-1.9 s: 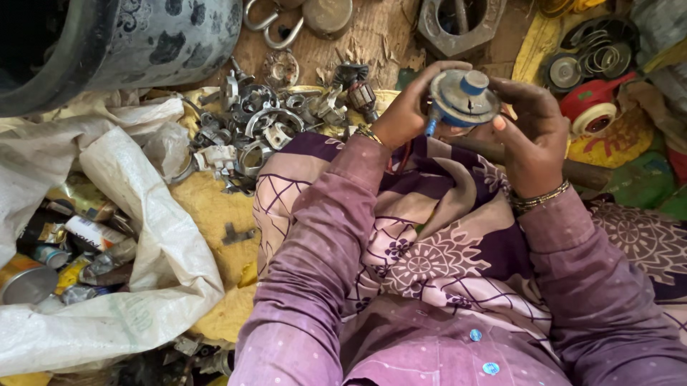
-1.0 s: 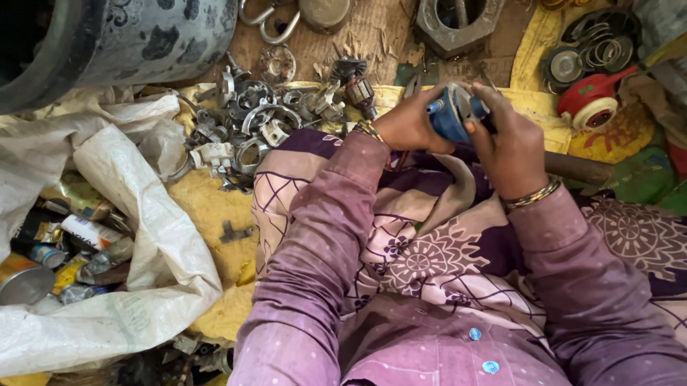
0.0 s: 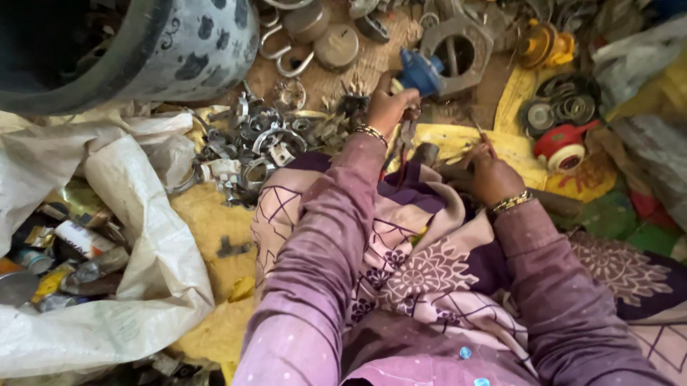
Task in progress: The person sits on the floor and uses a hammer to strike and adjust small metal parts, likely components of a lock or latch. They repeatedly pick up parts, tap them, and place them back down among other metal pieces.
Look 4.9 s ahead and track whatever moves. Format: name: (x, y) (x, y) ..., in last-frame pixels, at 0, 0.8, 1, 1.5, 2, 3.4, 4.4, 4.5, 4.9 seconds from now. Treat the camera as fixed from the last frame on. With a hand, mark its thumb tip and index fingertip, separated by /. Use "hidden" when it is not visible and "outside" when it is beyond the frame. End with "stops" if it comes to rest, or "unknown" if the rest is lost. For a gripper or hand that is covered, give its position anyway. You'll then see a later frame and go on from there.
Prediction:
blue gas regulator: (420, 74) (429, 68) (432, 70) (442, 79) (437, 75) (441, 71) (448, 72) (448, 71) (436, 66)
wooden-handled hammer: (468, 179) (483, 164) (533, 136) (582, 62) (528, 87) (534, 77) (583, 98) (608, 101) (507, 85)
left hand: (416, 91)/(408, 70) (446, 90)/(420, 70) (450, 90)/(423, 71) (451, 107)/(425, 75) (449, 103)/(432, 99) (453, 93)/(431, 80) (450, 97)/(428, 76) (452, 98)/(429, 75) (441, 94)/(420, 77)
right hand: (451, 180)/(470, 160) (478, 173)/(509, 175) (524, 150)/(531, 158) (546, 97)/(549, 94) (508, 109)/(509, 122) (493, 102)/(508, 111) (594, 95)/(574, 118) (623, 89)/(594, 111) (506, 100)/(504, 126)

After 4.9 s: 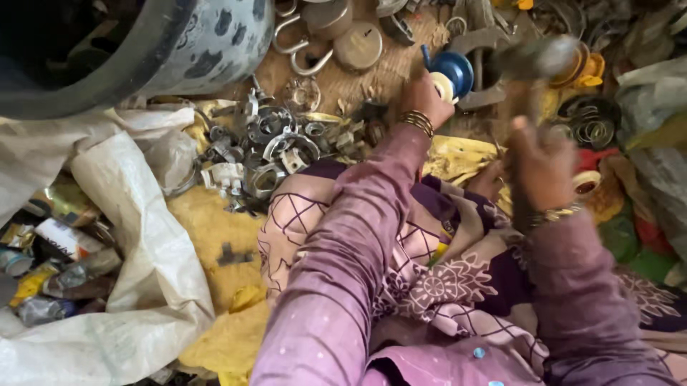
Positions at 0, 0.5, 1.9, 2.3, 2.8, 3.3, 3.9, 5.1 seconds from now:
blue gas regulator: (449, 75) (444, 80) (458, 75) (460, 73) (470, 91) (463, 91) (460, 82) (466, 91)
wooden-handled hammer: (526, 107) (596, 121) (500, 122) (501, 121) (572, 111) (532, 115) (514, 118) (594, 118)
left hand: (452, 105)/(431, 85) (455, 103)/(431, 62) (469, 106)/(441, 71) (472, 105)/(441, 65) (453, 60)/(456, 85) (463, 63)/(457, 65) (466, 96)/(444, 90) (462, 109)/(447, 92)
right hand: (523, 123)/(517, 148) (588, 145)/(548, 160) (485, 133)/(491, 157) (490, 132)/(488, 157) (570, 118)/(537, 142) (530, 124)/(514, 151) (509, 128)/(498, 149) (544, 140)/(545, 149)

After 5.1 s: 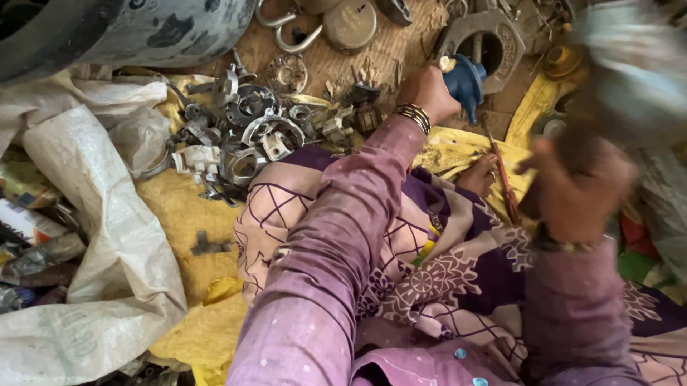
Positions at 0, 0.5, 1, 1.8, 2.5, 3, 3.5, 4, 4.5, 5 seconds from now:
blue gas regulator: (463, 83) (463, 81) (462, 75) (450, 79) (461, 89) (453, 93) (455, 82) (460, 81) (462, 79) (454, 72)
wooden-handled hammer: (596, 118) (503, 122) (494, 124) (488, 123) (535, 117) (499, 118) (498, 114) (683, 159) (651, 121) (488, 115)
right hand: (541, 139)/(542, 148) (494, 143)/(497, 157) (485, 145)/(492, 157) (483, 137)/(487, 158) (530, 146)/(531, 158) (486, 141)/(488, 156) (487, 133)/(499, 148) (632, 158)/(616, 149) (585, 155)/(575, 153) (475, 136)/(485, 149)

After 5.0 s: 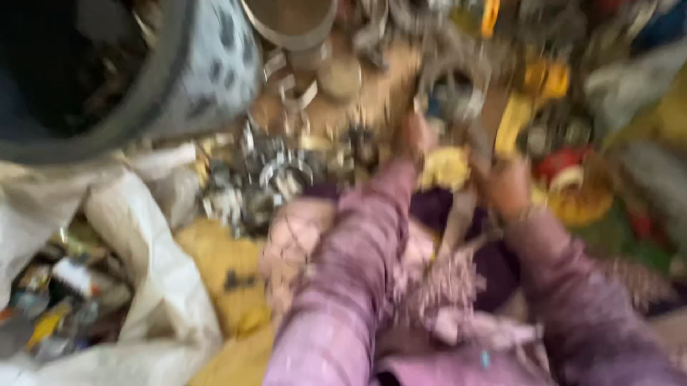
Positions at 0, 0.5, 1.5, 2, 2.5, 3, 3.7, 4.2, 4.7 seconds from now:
blue gas regulator: (440, 104) (437, 110) (442, 87) (441, 85) (432, 103) (436, 107) (436, 93) (447, 82) (450, 81)
wooden-handled hammer: (476, 137) (564, 142) (541, 137) (530, 139) (522, 143) (514, 143) (511, 143) (512, 142) (585, 99)
left hand: (446, 137)/(430, 117) (433, 121)/(417, 96) (422, 89)/(410, 87) (446, 109)/(417, 84) (438, 128)/(423, 105) (441, 129)/(418, 95) (453, 113)/(428, 92) (453, 107)/(425, 77) (460, 102)/(431, 88)
right hand: (468, 157)/(479, 167) (549, 154)/(533, 178) (526, 156)/(509, 180) (519, 156)/(502, 176) (510, 159)/(496, 175) (502, 158)/(490, 175) (497, 160)/(491, 180) (503, 156)/(492, 172) (583, 73)/(589, 54)

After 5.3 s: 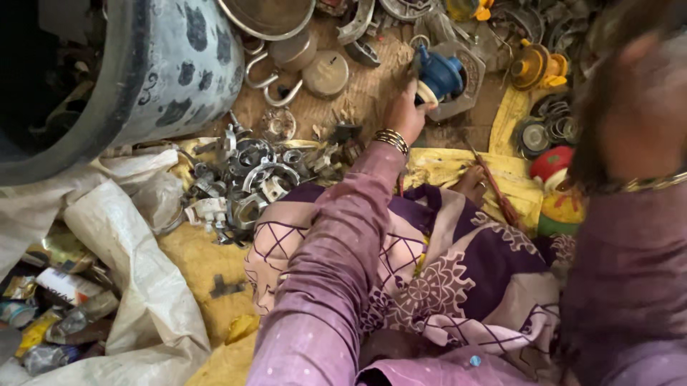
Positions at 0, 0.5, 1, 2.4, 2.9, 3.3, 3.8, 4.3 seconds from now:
blue gas regulator: (438, 77) (440, 81) (438, 81) (417, 114) (425, 139) stops
wooden-handled hammer: (612, 96) (522, 107) hidden (465, 226) stops
left hand: (441, 99)/(419, 67) (440, 100)/(428, 70) (445, 107)/(410, 68) (402, 124)/(394, 104) (418, 81)/(409, 78) (417, 69)/(420, 74) (410, 67)/(420, 76) (419, 71)/(425, 80)
right hand: (615, 61)/(593, 83) (513, 99)/(510, 131) outside/(660, 42) (463, 188)/(466, 177) (485, 61)/(481, 32) (491, 38)/(504, 28) (467, 83)/(481, 80) (511, 89)/(519, 68)

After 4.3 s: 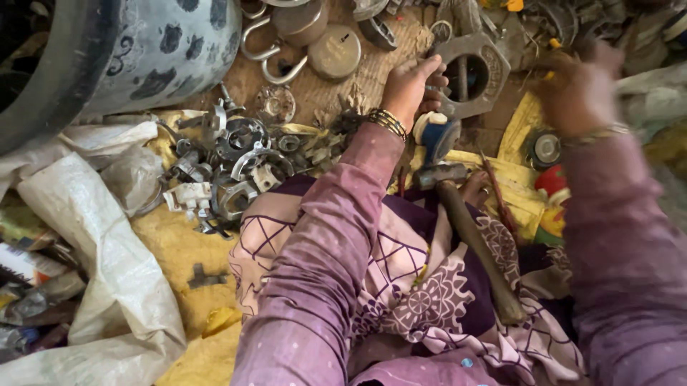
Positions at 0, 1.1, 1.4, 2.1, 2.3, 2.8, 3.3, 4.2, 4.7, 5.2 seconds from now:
small blue regulator knob: hidden (419, 87) (411, 87) (386, 87) (391, 86) (405, 82) (407, 83) (476, 192) (485, 200) hidden
left hand: (435, 58)/(440, 68) (411, 53)/(430, 76) (414, 69)/(423, 72) (390, 64)/(400, 73) (394, 63)/(402, 72) (408, 61)/(416, 69) (407, 64)/(422, 65) (489, 146)/(531, 160) (496, 175)/(554, 190) (399, 80)/(415, 89)
right hand: (529, 90)/(542, 68) (465, 108)/(493, 60) (484, 215)/(488, 185) (593, 238)/(599, 229) (582, 237)/(599, 233) (569, 231)/(583, 207) (576, 225)/(579, 220) (531, 175)/(480, 163) (523, 185)/(491, 170) (603, 334)/(612, 322)

